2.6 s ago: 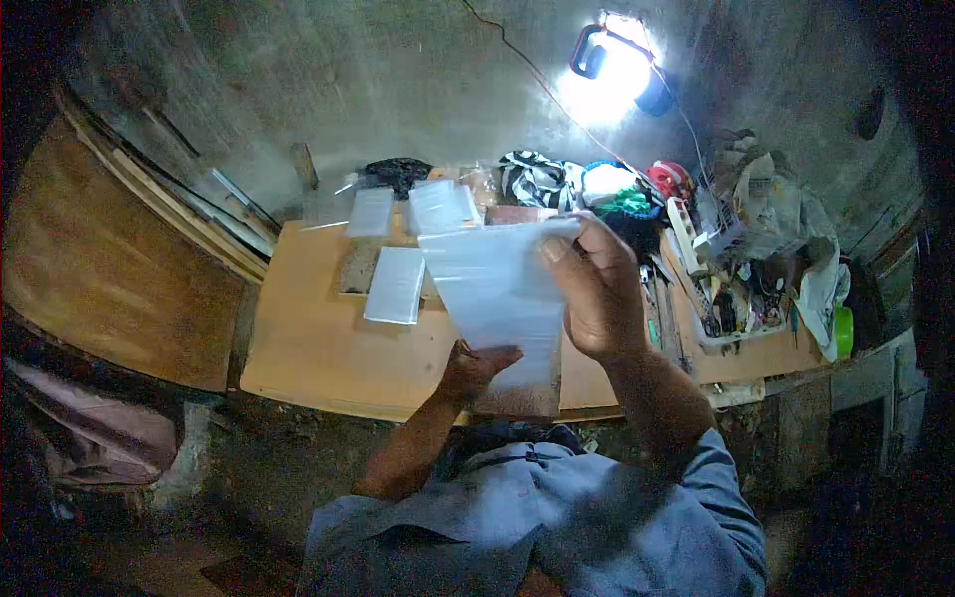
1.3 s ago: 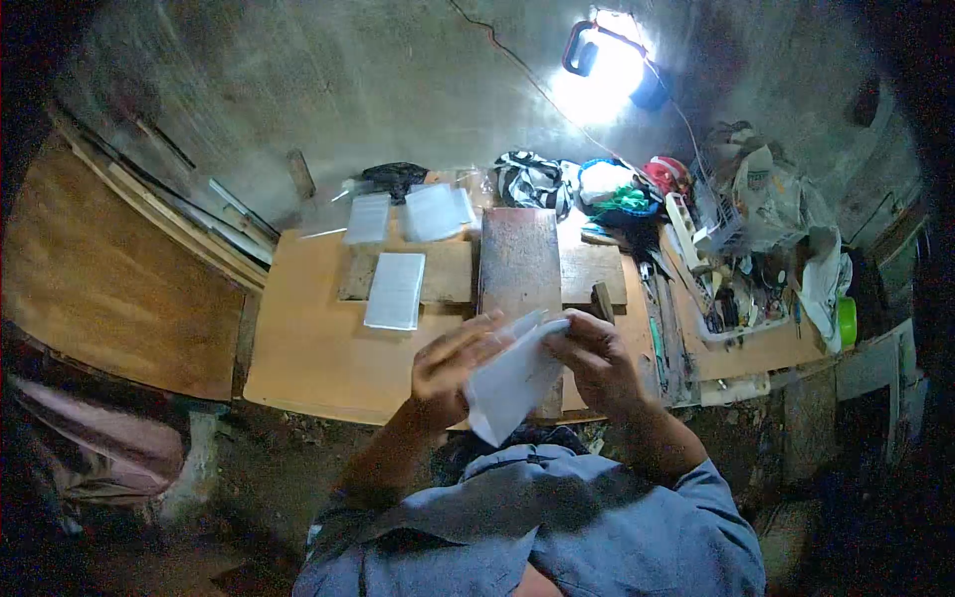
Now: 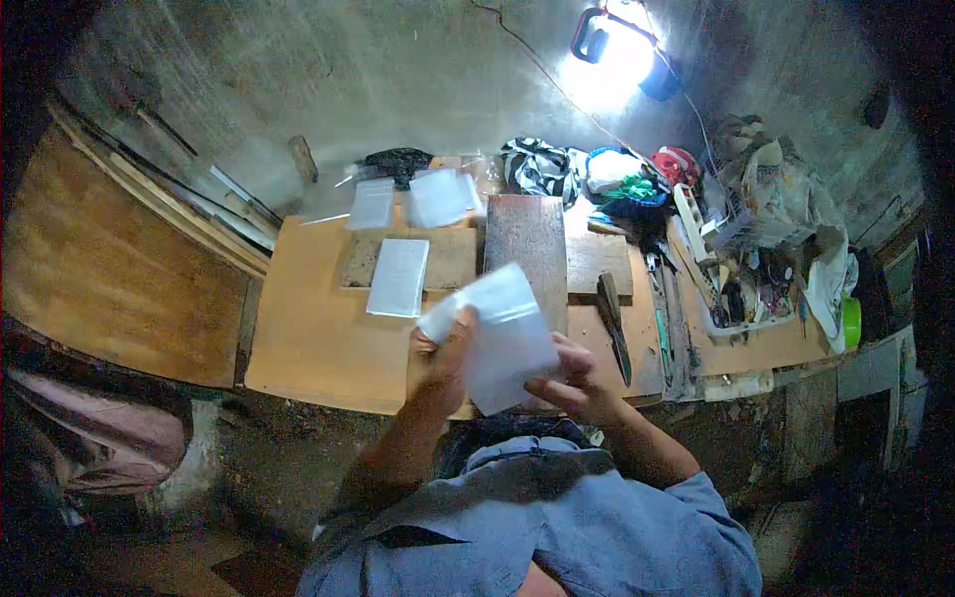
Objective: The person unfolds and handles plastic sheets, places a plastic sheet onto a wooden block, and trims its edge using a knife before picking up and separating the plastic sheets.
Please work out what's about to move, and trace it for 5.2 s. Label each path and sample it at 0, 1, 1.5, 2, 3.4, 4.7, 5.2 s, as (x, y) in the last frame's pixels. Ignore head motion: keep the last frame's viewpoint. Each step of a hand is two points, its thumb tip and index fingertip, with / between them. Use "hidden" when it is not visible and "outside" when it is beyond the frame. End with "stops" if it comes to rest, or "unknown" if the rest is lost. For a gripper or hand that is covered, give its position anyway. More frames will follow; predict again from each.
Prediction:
stack of translucent plastic sheets: (497, 337) (499, 323) (532, 380) (516, 339) (514, 350) (521, 329) (522, 325)
knife with dark wooden handle: (615, 324) (615, 324) (615, 324) (615, 324) (615, 324) (615, 324) (609, 293)
left hand: (469, 312)/(477, 313) (449, 306)/(461, 289) (487, 373)/(486, 369) (498, 344)/(507, 333) (516, 343)/(520, 342) (534, 343)/(537, 316) (537, 344)/(540, 313)
right hand: (536, 381)/(531, 361) (534, 363)/(532, 334) (571, 380)/(575, 369) (534, 385)/(537, 358) (544, 313)/(546, 317) (547, 291)/(553, 289) (604, 300)/(615, 279)

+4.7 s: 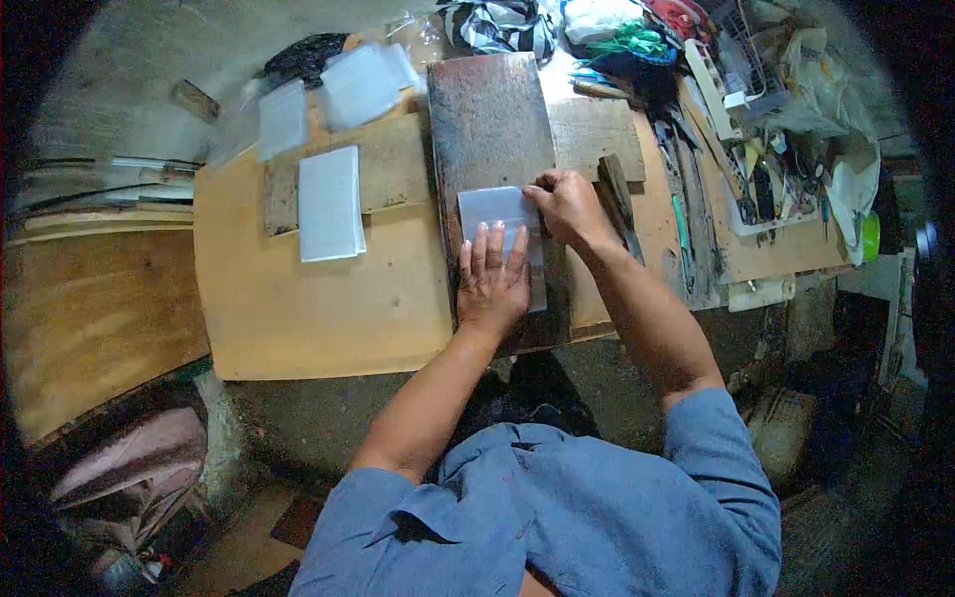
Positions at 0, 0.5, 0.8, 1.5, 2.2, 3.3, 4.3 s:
knife with dark wooden handle: (621, 207) (616, 182) (673, 171) (542, 187) (520, 208) (576, 182) (531, 191)
right hand: (531, 190)/(539, 185) (608, 189)/(622, 162) (641, 165)/(654, 138) (589, 177)/(523, 157) (572, 207)/(512, 171) (635, 181)/(574, 146) (573, 185)/(520, 162)

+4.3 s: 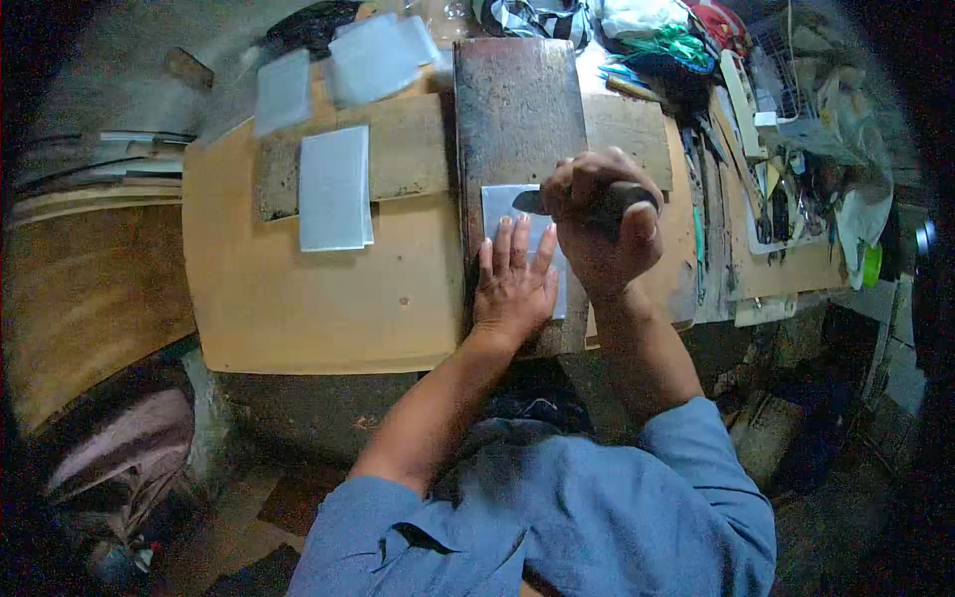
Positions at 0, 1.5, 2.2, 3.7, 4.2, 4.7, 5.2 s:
knife with dark wooden handle: (579, 204) (576, 252) (629, 233) (600, 263) (637, 264) (555, 286) (604, 289)
left hand: (553, 272)/(550, 229) (550, 280)/(548, 250) (551, 273)/(554, 239) (548, 301)/(557, 269) (546, 299)/(559, 270) (548, 307)/(543, 279) (546, 296)/(554, 266)
right hand: (653, 225)/(584, 179) (638, 262)/(570, 213) (708, 270)/(651, 213) (663, 299)/(600, 245) (699, 294)/(647, 233) (613, 329)/(551, 262) (681, 321)/(612, 262)

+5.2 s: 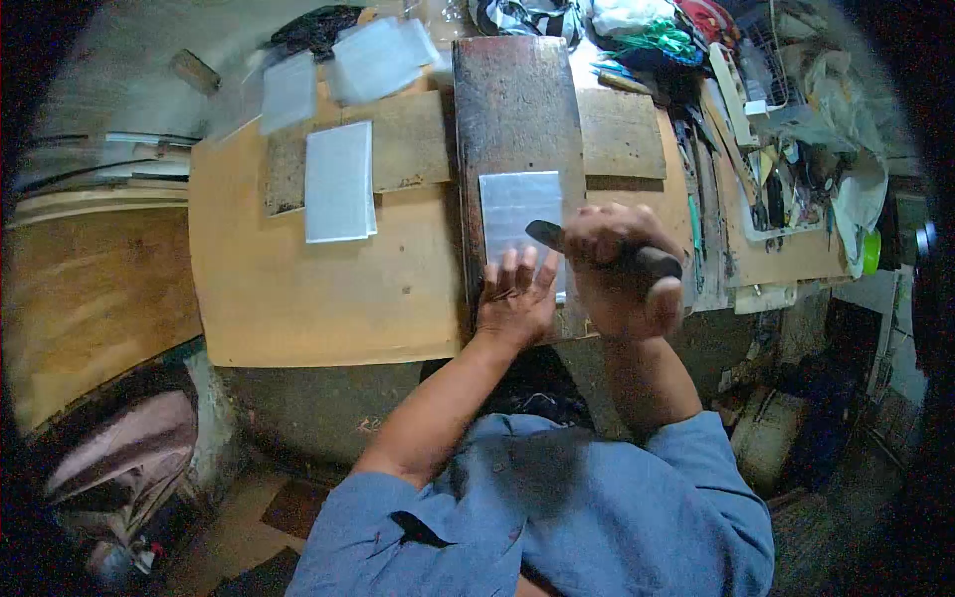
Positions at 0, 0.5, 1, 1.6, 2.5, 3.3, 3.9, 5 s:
knife with dark wooden handle: (594, 251) (634, 252) (606, 271) (563, 269) (628, 261) (561, 290) (611, 287) (572, 324)
left hand: (545, 282)/(552, 251) (547, 283)/(555, 249) (542, 300)/(551, 271) (546, 309)/(544, 287) (543, 300)/(556, 271) (546, 338)/(542, 305) (547, 337)/(551, 294) (552, 352)/(539, 304)
right hand: (670, 275)/(602, 227) (711, 277)/(647, 217) (681, 311)/(617, 248) (621, 315)/(560, 259) (691, 287)/(633, 236) (622, 321)/(557, 263) (674, 312)/(614, 255) (645, 371)/(583, 314)

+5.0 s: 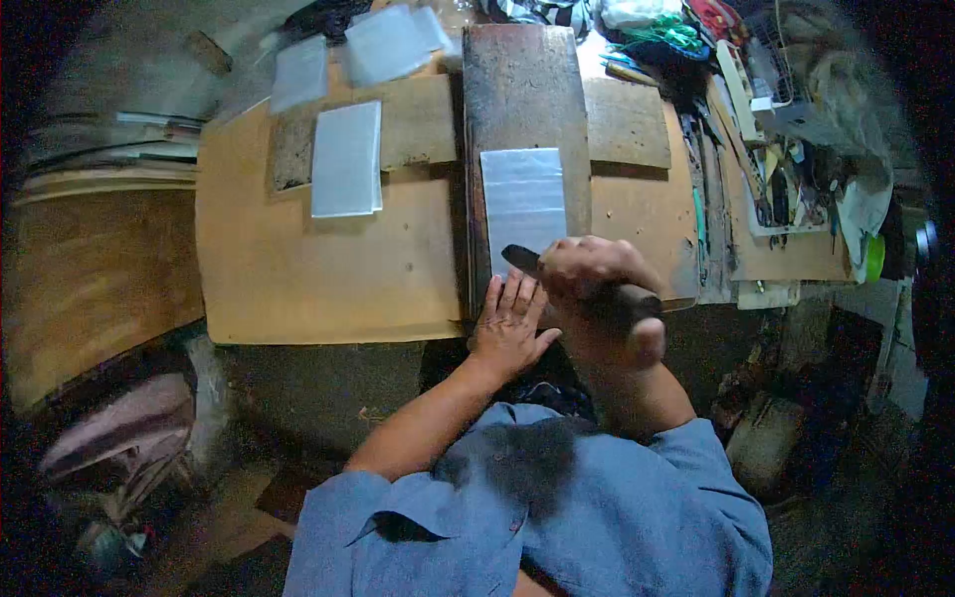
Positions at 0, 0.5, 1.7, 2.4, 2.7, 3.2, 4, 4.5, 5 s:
knife with dark wooden handle: (573, 284) (571, 258) (595, 278) (573, 267) (612, 282) (637, 283) (623, 297) (544, 325) (574, 294)
left hand: (553, 336)/(541, 286) (556, 335)/(546, 276) (554, 337)/(544, 284) (554, 338)/(543, 286) (557, 336)/(547, 277) (558, 335)/(549, 277) (505, 250)/(520, 194) stops
right hand: (648, 332)/(584, 277) (614, 296)/(563, 246) (680, 327)/(616, 271) (634, 308)/(575, 267) (676, 326)/(618, 270) (688, 304)/(636, 258) (685, 348)/(631, 286) (628, 399)/(563, 329) (637, 322)/(582, 265)

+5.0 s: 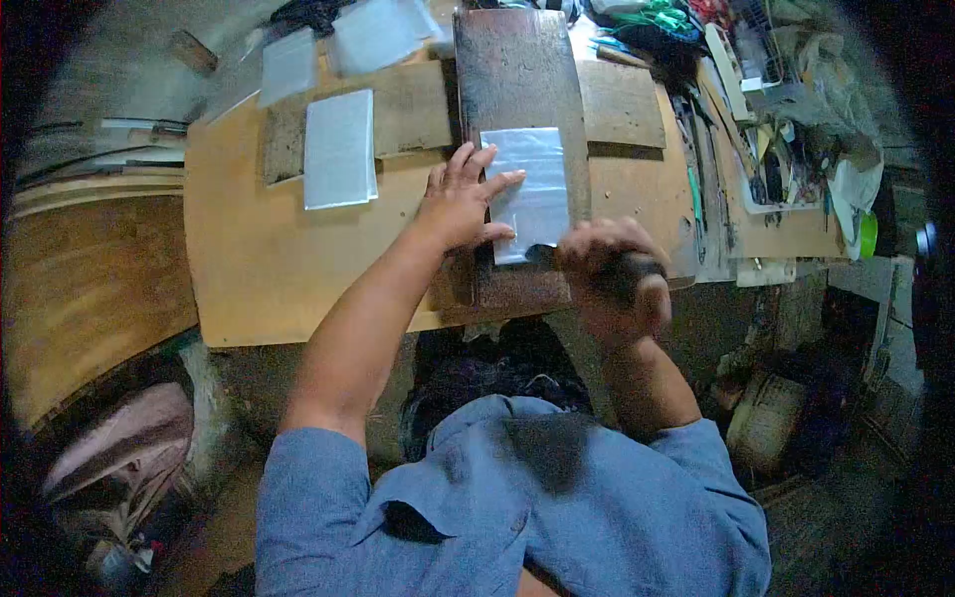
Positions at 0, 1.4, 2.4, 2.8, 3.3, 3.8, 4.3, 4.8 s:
knife with dark wooden handle: (591, 266) (561, 277) (632, 271) (646, 273) (668, 273) (586, 245) (567, 173) (590, 271)
left hand: (507, 236)/(521, 176) (503, 240)/(519, 175) (506, 242)/(521, 176) (506, 240)/(520, 177) (564, 323)/(563, 264) (571, 325)/(549, 271) (573, 324)/(552, 270) (493, 243)/(504, 207)
right hand: (657, 291)/(596, 237) (611, 310)/(557, 264) (708, 300)/(646, 261) (708, 309)/(663, 268) (751, 316)/(695, 274) (686, 297)/(614, 251) (686, 197)/(596, 156) (688, 332)/(613, 281)

